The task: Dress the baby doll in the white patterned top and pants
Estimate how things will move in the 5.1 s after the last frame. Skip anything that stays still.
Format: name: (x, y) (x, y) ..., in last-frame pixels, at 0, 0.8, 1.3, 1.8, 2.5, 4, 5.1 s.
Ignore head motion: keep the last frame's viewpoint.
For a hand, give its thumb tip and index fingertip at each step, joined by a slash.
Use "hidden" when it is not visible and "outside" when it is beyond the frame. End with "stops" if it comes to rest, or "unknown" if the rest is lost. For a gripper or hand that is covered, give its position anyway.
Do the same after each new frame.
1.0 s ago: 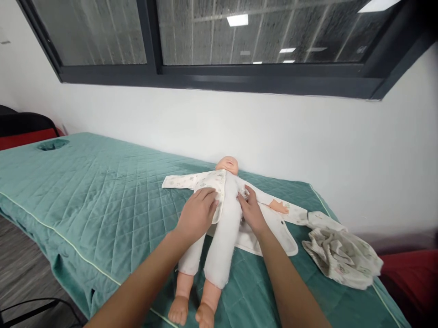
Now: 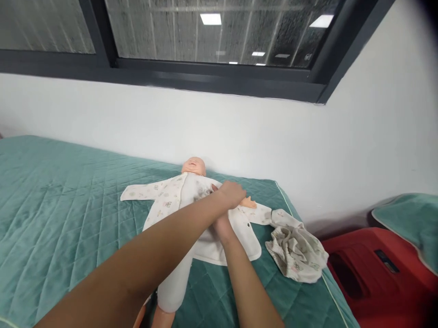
baby doll: (182, 210) (181, 211) (179, 209) (180, 209) (181, 209) (177, 223) (177, 223)
white patterned baby top: (188, 193) (189, 195) (189, 193) (186, 195) (184, 197) (178, 205) (178, 207)
left hand: (233, 200)/(239, 199) (227, 196)/(231, 193) (226, 207)/(224, 204) unknown
right hand: (203, 198)/(201, 189) (234, 206)/(243, 210) (262, 190)/(263, 199) (207, 190)/(209, 183) (185, 212)/(184, 205) (199, 239)/(205, 217) (209, 246)/(211, 239)

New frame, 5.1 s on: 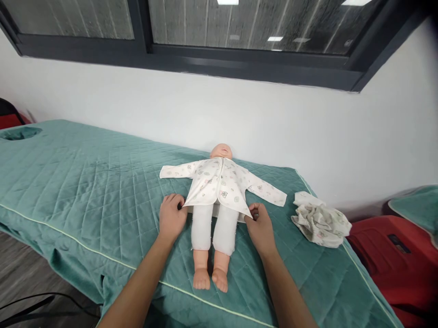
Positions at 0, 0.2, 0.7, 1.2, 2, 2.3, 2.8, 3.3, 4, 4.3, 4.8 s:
white patterned baby top: (218, 183) (218, 183) (219, 184) (219, 184) (227, 175) (228, 176) (228, 175) (229, 177) (233, 178) (237, 179) (240, 173)
left hand: (183, 206)/(183, 208) (182, 207)/(182, 209) (183, 208)/(183, 210) (185, 198)/(187, 191) (212, 166)/(218, 166) (183, 160)/(189, 158) (167, 161)/(172, 157) (183, 171)/(181, 166) (198, 198)/(199, 198) (200, 198)/(202, 190) (200, 176)/(201, 176)
right hand: (247, 216)/(249, 210) (246, 216)/(247, 206) (247, 219)/(246, 199) unknown

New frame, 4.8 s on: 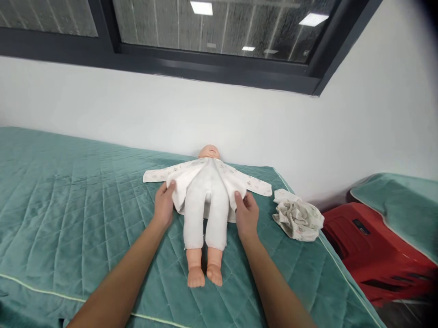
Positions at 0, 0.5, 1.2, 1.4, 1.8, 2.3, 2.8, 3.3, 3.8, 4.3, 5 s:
white patterned baby pants: (298, 217) (298, 217) (304, 218) (292, 239) (252, 265) outside outside (174, 309) (176, 310) (192, 300) (194, 291)
right hand: (236, 193)/(234, 196) (258, 209)/(259, 214) (310, 244)/(304, 241) (307, 239)/(305, 244) (291, 207)/(303, 222) unknown

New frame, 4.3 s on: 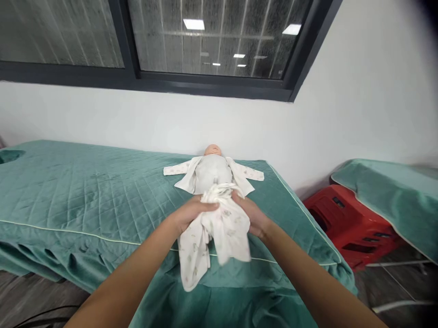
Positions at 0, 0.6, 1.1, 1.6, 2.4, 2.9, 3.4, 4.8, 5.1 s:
white patterned baby pants: (216, 228) (216, 227) (212, 237) (213, 237) (223, 207) (223, 192) (217, 194) stops
left hand: (220, 207)/(224, 202) (227, 201)/(229, 202) (230, 217)/(227, 215) (229, 217)/(229, 210) (235, 184)/(232, 185) (235, 172)/(230, 174) (217, 178)/(214, 176) (211, 175)/(210, 176) (215, 177)/(217, 180)
right hand: (228, 194)/(216, 197) (232, 202)/(223, 200) (231, 218)/(228, 212) (231, 217)/(228, 212) (243, 195)/(239, 191) (240, 180)/(236, 181) (225, 185)/(227, 177) (212, 192)/(207, 188) (215, 182)/(209, 179)

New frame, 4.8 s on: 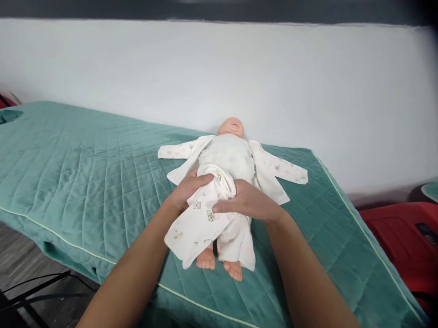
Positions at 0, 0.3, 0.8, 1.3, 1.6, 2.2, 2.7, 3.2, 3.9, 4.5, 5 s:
white patterned baby pants: (214, 216) (219, 218) (224, 227) (223, 246) (227, 259) (214, 260) (213, 251) (211, 222) (216, 219) (221, 221) (221, 224)
left hand: (216, 174)/(217, 172) (223, 181)/(227, 182) (220, 185)/(227, 182) (210, 246)/(218, 225) (216, 284)/(212, 245) (188, 261)/(185, 256) (193, 233)/(191, 224) (189, 193)/(192, 187) (193, 184)/(197, 181) (210, 172)/(215, 183) (230, 205)/(229, 206)
right hand: (213, 209)/(208, 195) (221, 191)/(213, 179) (219, 191)/(210, 183) (214, 209)/(211, 209) (220, 215)/(211, 214) (216, 223)/(220, 224) (216, 224)/(218, 221) (214, 213)/(217, 210) (231, 192)/(232, 195) (236, 194)/(238, 198) (236, 210)/(247, 207)

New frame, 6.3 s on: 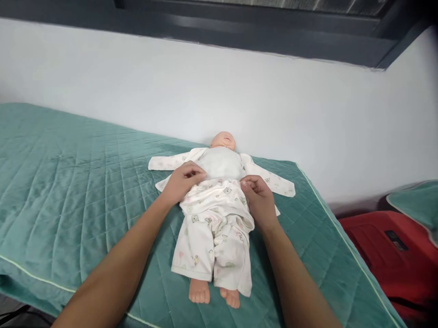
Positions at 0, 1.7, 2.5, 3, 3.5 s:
left hand: (207, 174)/(205, 176) (199, 186)/(205, 176) unknown
right hand: (241, 182)/(242, 183) (241, 195)/(238, 187) (239, 196)/(237, 189) (239, 192)/(233, 183) (236, 191)/(233, 180)

